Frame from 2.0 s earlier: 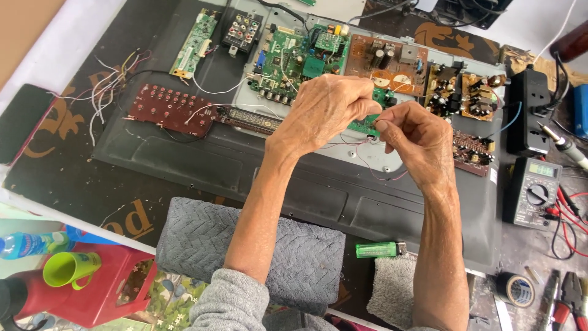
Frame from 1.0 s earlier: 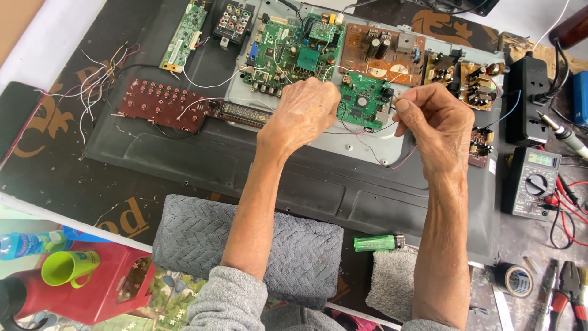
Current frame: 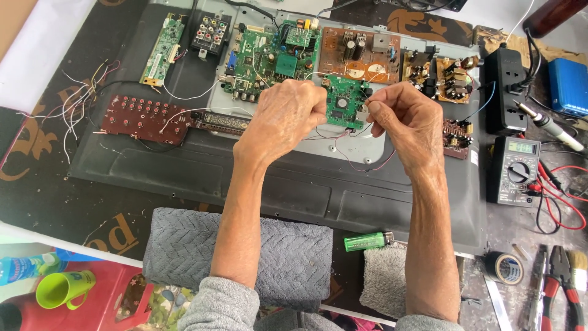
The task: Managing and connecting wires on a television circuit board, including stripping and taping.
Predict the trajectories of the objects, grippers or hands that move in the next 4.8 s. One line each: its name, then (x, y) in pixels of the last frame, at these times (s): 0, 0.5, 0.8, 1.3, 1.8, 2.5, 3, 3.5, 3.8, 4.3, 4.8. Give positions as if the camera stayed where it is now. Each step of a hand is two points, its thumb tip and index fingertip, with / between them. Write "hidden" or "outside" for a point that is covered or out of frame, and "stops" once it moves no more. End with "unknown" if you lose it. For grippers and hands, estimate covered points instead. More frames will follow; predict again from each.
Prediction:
thin grey wire: (334, 137) (366, 131) (341, 137) (337, 136) (343, 134) (335, 136) (344, 132) stops
left hand: (315, 113)/(313, 124) (346, 160)/(351, 147) (323, 77)/(327, 83) (265, 86)/(282, 101) (294, 130)/(291, 132) (254, 103)/(261, 111) (304, 138)/(296, 138) (291, 117)/(298, 128) (308, 129)/(309, 135) (323, 115)/(318, 121) (310, 108)/(311, 116)
right hand: (369, 102)/(370, 103) (391, 101)/(393, 102) (390, 99)/(389, 104) (386, 100)/(384, 102) (392, 97)/(393, 97) (392, 95)/(393, 97) (403, 87)/(404, 93) (402, 88)/(401, 93) (400, 88)/(402, 91) (398, 89)/(399, 92) (387, 97)/(387, 99)

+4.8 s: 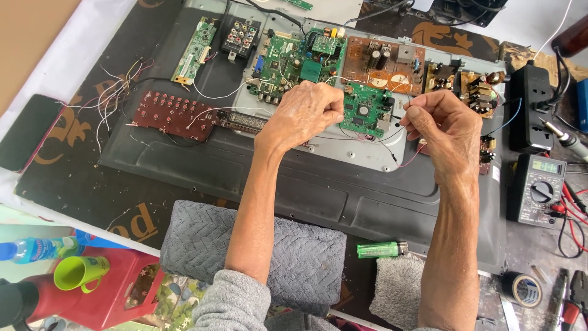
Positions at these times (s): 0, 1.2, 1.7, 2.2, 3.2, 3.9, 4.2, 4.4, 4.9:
left hand: (332, 114)/(333, 122) (318, 122)/(319, 127) (315, 121)/(314, 132) (331, 99)/(337, 104) (322, 79)/(327, 85) (318, 77)/(324, 79) (322, 78)/(328, 80) (320, 77)/(326, 79) (315, 75)/(321, 76)
right hand: (411, 107)/(411, 109) (429, 99)/(430, 101) (427, 103)/(428, 103) (426, 104)/(426, 104) (430, 103)/(430, 104) (443, 103)/(447, 104) (448, 106)/(448, 108) stops

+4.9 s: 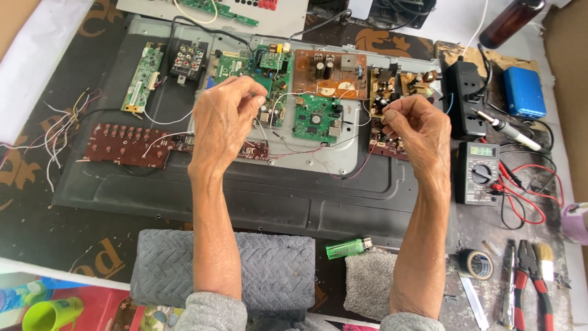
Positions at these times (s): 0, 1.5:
thin grey wire: (312, 151) (293, 155)
left hand: (260, 96)/(266, 96) (188, 120)/(194, 123)
right hand: (387, 110)/(390, 110) (356, 127)/(355, 123)

